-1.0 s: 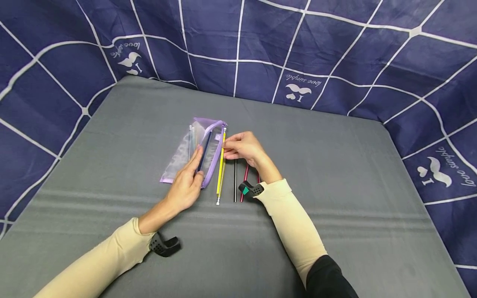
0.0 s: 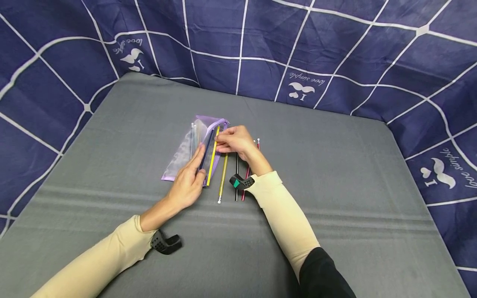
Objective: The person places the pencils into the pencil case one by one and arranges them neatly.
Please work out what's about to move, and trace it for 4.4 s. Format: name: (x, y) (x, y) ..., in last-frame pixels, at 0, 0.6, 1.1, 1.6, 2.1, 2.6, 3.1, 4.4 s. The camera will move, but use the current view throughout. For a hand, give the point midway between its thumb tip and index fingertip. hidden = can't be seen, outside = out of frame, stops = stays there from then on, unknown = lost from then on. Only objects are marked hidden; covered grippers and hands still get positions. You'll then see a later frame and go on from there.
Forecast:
yellow pencil: (213, 156) (209, 152) (205, 154) (198, 144) stops
right hand: (211, 138) (208, 136) (205, 135) (202, 134) (206, 136) (221, 138) (238, 139) (256, 155)

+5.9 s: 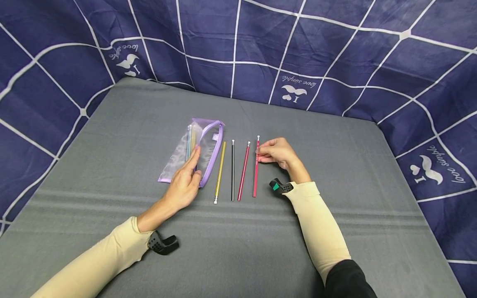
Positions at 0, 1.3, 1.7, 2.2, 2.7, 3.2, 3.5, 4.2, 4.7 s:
red pencil: (256, 167) (233, 158) (223, 156) (214, 153) (205, 154) stops
right hand: (255, 152) (233, 144) (225, 140) (216, 137) (205, 142) (221, 141) (230, 140) (240, 142) (245, 148)

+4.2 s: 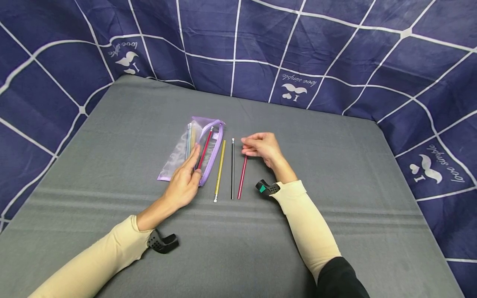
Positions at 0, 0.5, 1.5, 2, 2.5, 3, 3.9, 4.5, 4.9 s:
red pencil: (244, 170) (244, 170) (244, 170) (245, 170) (246, 170) (248, 168) (237, 160) (228, 158) (222, 156)
right hand: (240, 141) (245, 147) (243, 156) (243, 157) (246, 155) (249, 153) (239, 145) (229, 142) (224, 141)

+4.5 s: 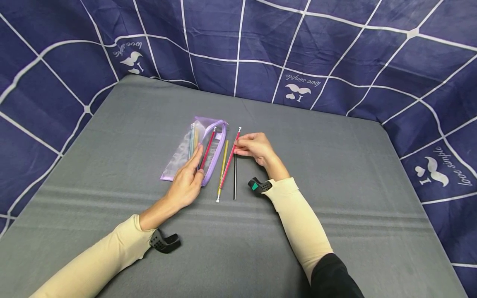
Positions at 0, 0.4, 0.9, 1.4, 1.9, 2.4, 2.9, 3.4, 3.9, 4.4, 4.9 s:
red pencil: (230, 158) (224, 156) (217, 154) (213, 152) (211, 152) (213, 159) (220, 158) stops
right hand: (232, 142) (227, 142) (221, 138) (214, 139) (212, 141) (208, 137) (217, 135) (224, 142) (231, 151) (230, 154) (230, 156)

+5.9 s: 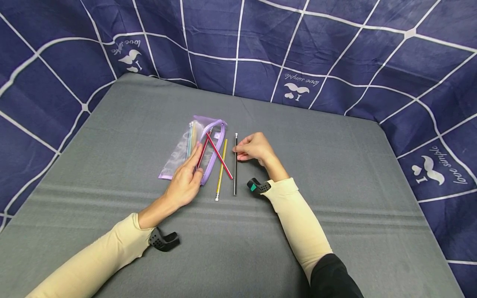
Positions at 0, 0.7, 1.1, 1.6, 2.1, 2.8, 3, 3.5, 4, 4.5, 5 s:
black pencil: (236, 165) (229, 157) (222, 154) (215, 152) (211, 151) (205, 151) stops
right hand: (231, 150) (227, 143) (221, 139) (216, 136) (212, 138) (205, 137) (204, 136) (202, 135) (214, 143) (218, 155) (219, 159)

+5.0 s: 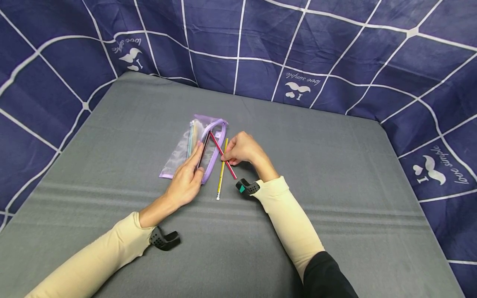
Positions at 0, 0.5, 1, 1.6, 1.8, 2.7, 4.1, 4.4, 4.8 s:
red pencil: (223, 155) (220, 154) (219, 154) (219, 154) (218, 154) (204, 152) stops
right hand: (220, 159) (217, 158) (215, 156) (215, 157) (214, 156) (200, 153) (216, 154) (213, 156) (214, 157)

